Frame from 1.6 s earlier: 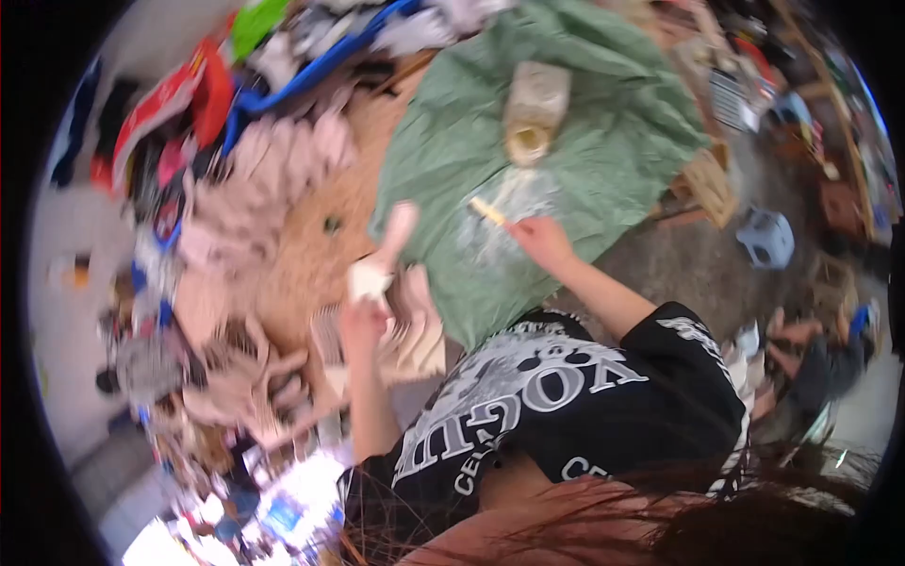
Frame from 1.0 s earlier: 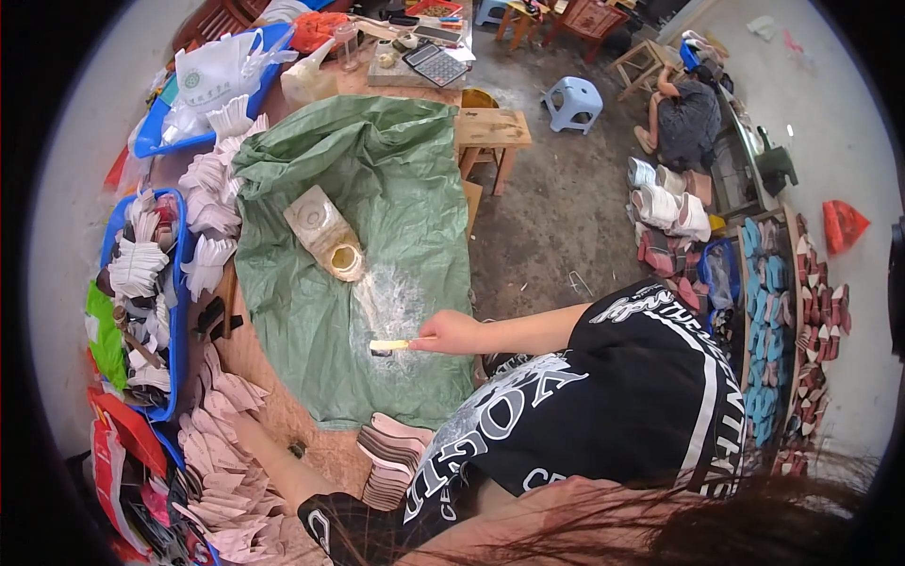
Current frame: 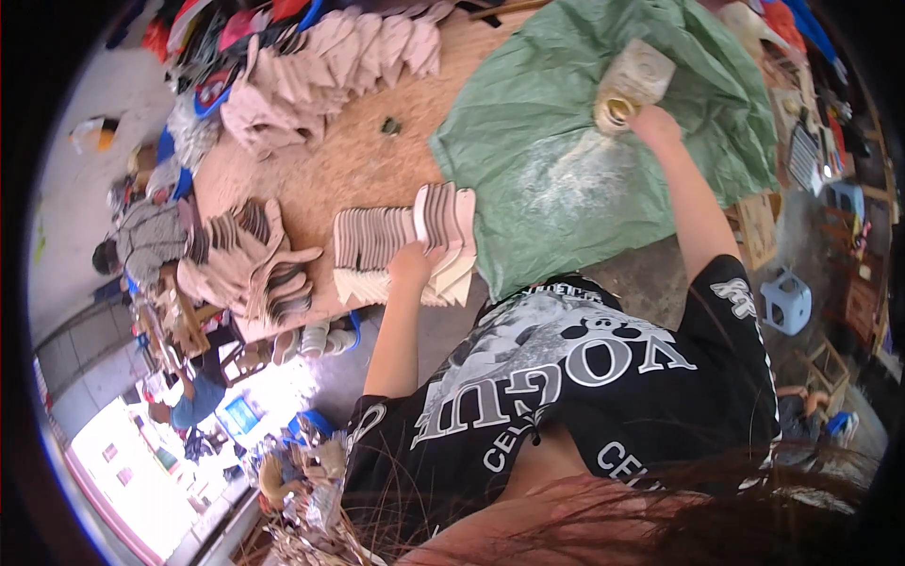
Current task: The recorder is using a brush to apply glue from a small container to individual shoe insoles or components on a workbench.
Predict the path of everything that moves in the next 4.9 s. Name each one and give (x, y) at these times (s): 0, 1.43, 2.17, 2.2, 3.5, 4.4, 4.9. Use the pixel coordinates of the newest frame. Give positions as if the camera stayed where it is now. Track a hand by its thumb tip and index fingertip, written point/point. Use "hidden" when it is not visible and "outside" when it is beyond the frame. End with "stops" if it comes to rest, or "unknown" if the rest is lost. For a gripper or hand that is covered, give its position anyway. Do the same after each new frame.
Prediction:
yellow-handled glue brush: (624, 116) (524, 223) (532, 209) (530, 207) (621, 117) (500, 241) (513, 239)
left hand: (437, 254)/(420, 252) (465, 248)/(469, 245) (463, 252)/(469, 254) (463, 252)/(470, 256) (468, 257)/(439, 234) (464, 244)/(463, 244) (465, 250)/(469, 248)
right hand: (629, 120)/(641, 123) (549, 241)/(566, 247) (542, 223)/(559, 231) (541, 220)/(559, 228) (632, 125)/(643, 126) (524, 250)/(540, 258) (532, 250)/(551, 257)

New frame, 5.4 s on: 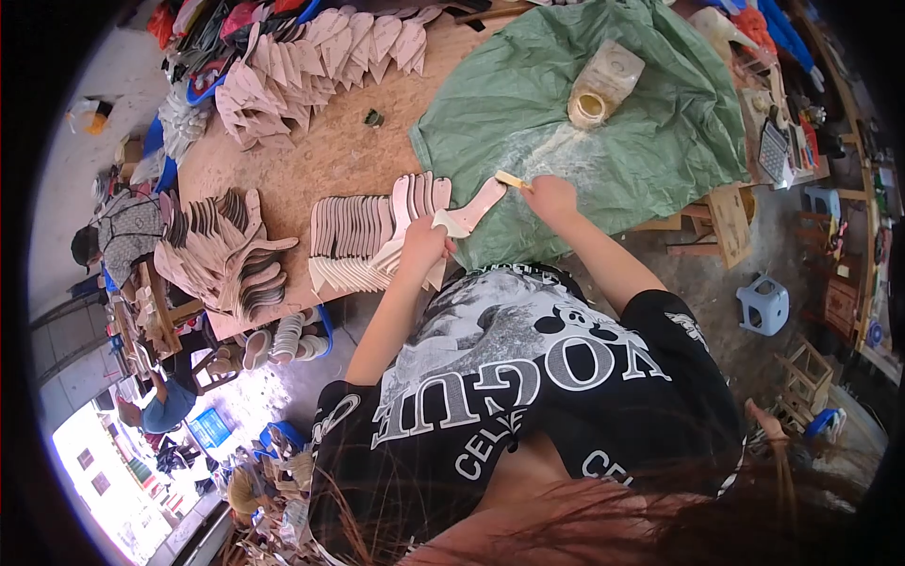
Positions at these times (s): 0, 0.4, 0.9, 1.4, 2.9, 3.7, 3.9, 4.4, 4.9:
yellow-handled glue brush: (512, 181) (472, 220) (483, 211) (473, 206) (575, 125) (604, 106) (602, 110) (538, 163) (498, 208)
pink and cream shoe piece: hidden hidden hidden hidden hidden hidden hidden (442, 219) (464, 223)
left hand: (440, 230)/(445, 235) (448, 233)/(455, 236) (448, 234)/(454, 235) (450, 222)/(456, 220) (440, 256)/(412, 242) (416, 274)/(399, 262) (402, 281)/(394, 272) (436, 240)/(440, 242) (461, 239)/(463, 240)
right hand: (522, 192)/(539, 194) (489, 233)/(507, 235) (500, 226)/(516, 233) (491, 220)/(509, 230) (592, 147)/(591, 164) (611, 110)/(625, 116) (612, 115)/(630, 128) (565, 177)/(572, 185) (520, 219)/(539, 223)

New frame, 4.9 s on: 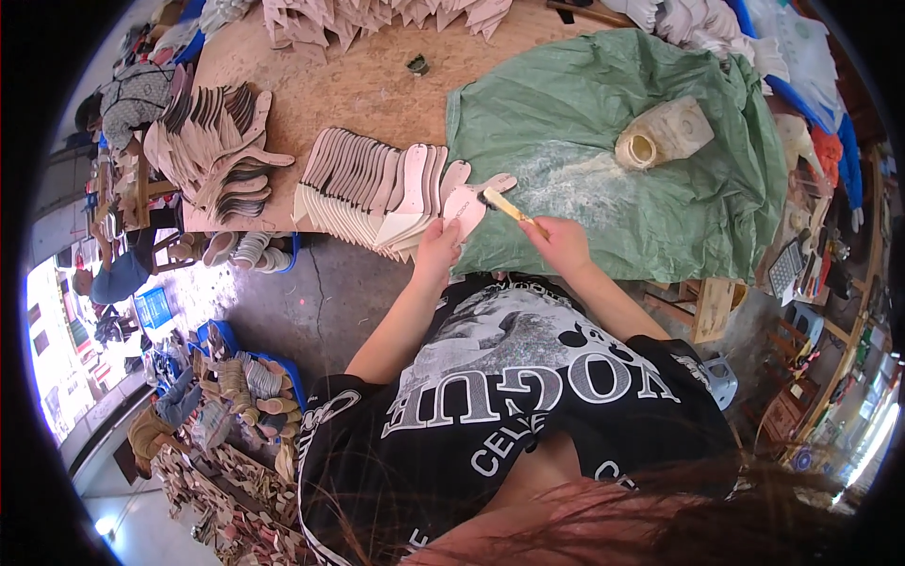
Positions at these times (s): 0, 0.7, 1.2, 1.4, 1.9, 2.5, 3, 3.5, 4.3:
yellow-handled glue brush: (506, 207) (494, 189) (561, 170) (640, 158) (648, 156) (503, 212) (506, 208) (525, 173) (503, 193)
pink and cream shoe piece: (467, 207) (462, 211) (471, 215) (466, 206) (463, 197) (475, 196) (474, 204) (477, 201) (487, 210)
left hand: (457, 222)/(458, 223) (445, 225)/(437, 216) (456, 231)/(445, 235) (452, 227)/(434, 217) (445, 229)/(425, 199) (448, 217)/(447, 216) (447, 221)/(454, 216) (445, 215)/(455, 217) (464, 232)/(464, 232)
right hand: (523, 228)/(540, 237) (514, 206)/(533, 216) (575, 187)/(592, 201) (647, 168)/(659, 185) (656, 167)/(665, 174) (523, 231)/(534, 243) (523, 229)/(538, 237) (536, 185)/(554, 193) (518, 211)/(530, 225)

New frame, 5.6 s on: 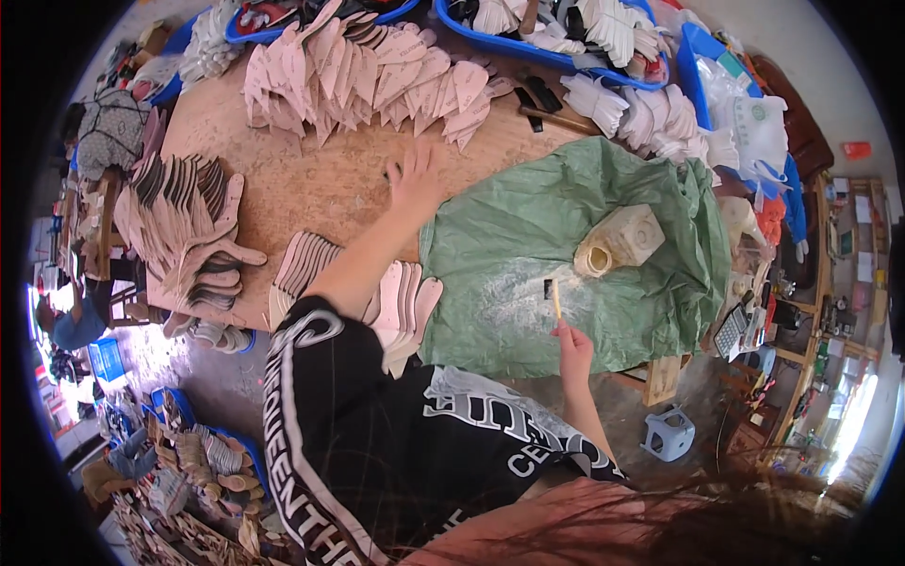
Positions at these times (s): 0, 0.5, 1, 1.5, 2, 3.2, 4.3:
yellow-handled glue brush: (556, 300) (587, 265) (607, 258) (604, 259) (558, 275) (482, 308) (572, 283)
pink and cream shoe piece: hidden hidden hidden (394, 305) (432, 306) stops
left hand: (439, 185)/(431, 149) (409, 339)/(412, 316) (396, 336)/(401, 328) (378, 308)/(376, 306) (428, 310)/(433, 293) (416, 307)/(420, 309) (422, 322)/(397, 312)
right hand: (562, 324)/(553, 336) (593, 292)/(585, 303) (614, 266)/(623, 275) (609, 267)/(620, 275) (570, 294)/(569, 309) (490, 328)/(496, 343) (578, 295)/(583, 315)

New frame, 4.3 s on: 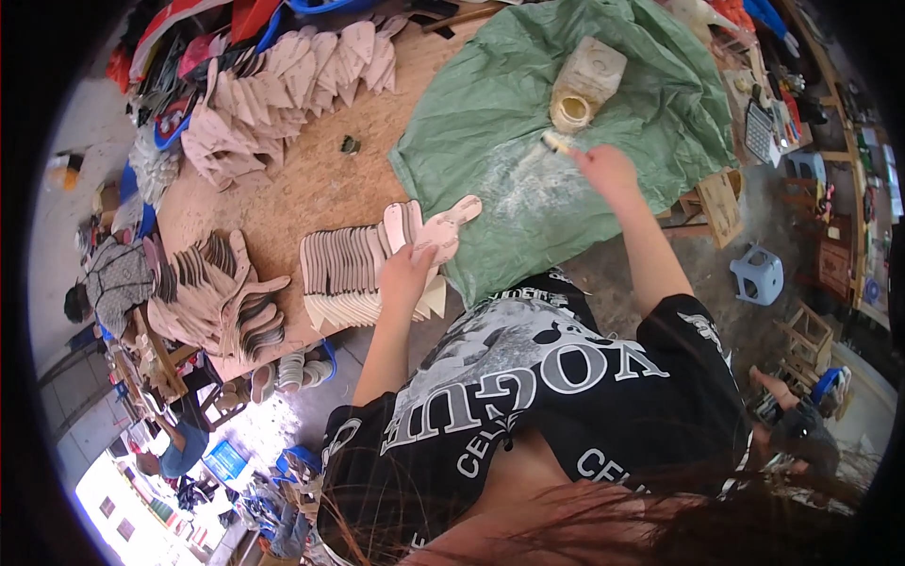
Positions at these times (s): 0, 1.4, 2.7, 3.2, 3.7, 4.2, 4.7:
yellow-handled glue brush: (561, 146) (467, 242) (442, 231) (439, 229) (461, 214) (500, 209) (474, 205)
pink and cream shoe piece: (440, 235) (447, 225) (453, 223) (455, 222) (451, 225) (448, 230) (430, 170)
left hand: (437, 253)/(415, 257) (424, 241)/(429, 241) (434, 250)/(437, 251) (437, 250)/(436, 255) (432, 251)/(433, 254) (423, 248)/(431, 247) (400, 232)/(408, 221)
right hand: (572, 153)/(591, 172) (485, 253)/(504, 263) (460, 241)/(474, 255) (460, 234)/(474, 250) (474, 226)/(490, 239) (513, 225)/(532, 236) (504, 226)/(523, 235)

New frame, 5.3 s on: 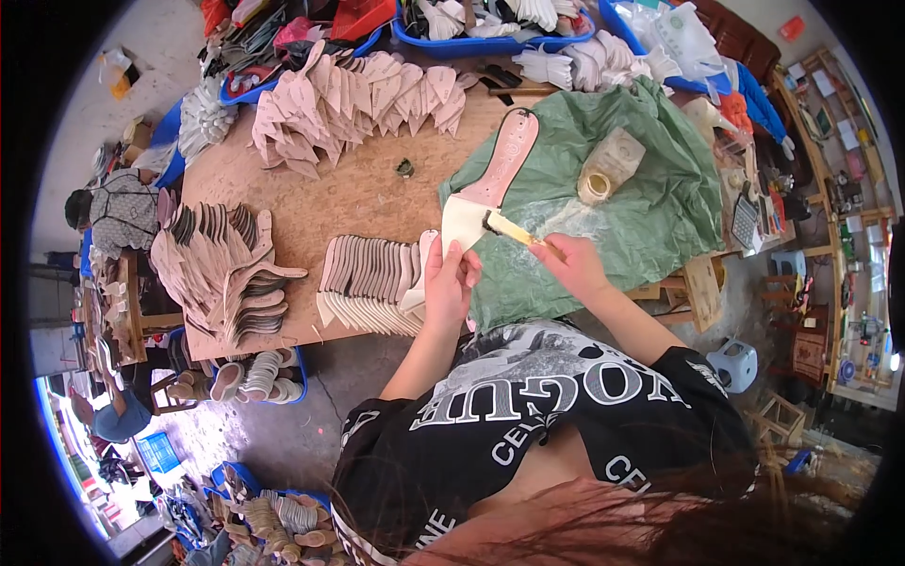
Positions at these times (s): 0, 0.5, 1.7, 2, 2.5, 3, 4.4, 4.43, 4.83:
yellow-handled glue brush: (511, 229) (496, 217) (608, 207) (609, 193) (610, 193) (600, 189) (516, 267) (519, 265) (499, 255)
left hand: (452, 244)/(460, 236) (464, 244)/(473, 242) (461, 216)/(446, 188) (459, 322)/(439, 288) (437, 314)/(420, 298) (413, 310)/(395, 301) (459, 277)/(464, 283) (458, 277)/(463, 282) (461, 280)/(457, 287)
right hand: (537, 248)/(557, 256) (524, 235)/(545, 243) (618, 228)/(620, 247) (623, 213)/(631, 231) (617, 202)/(633, 207) (604, 193)/(615, 197) (528, 281)/(540, 293) (531, 280)/(543, 293) (513, 268)/(526, 278)

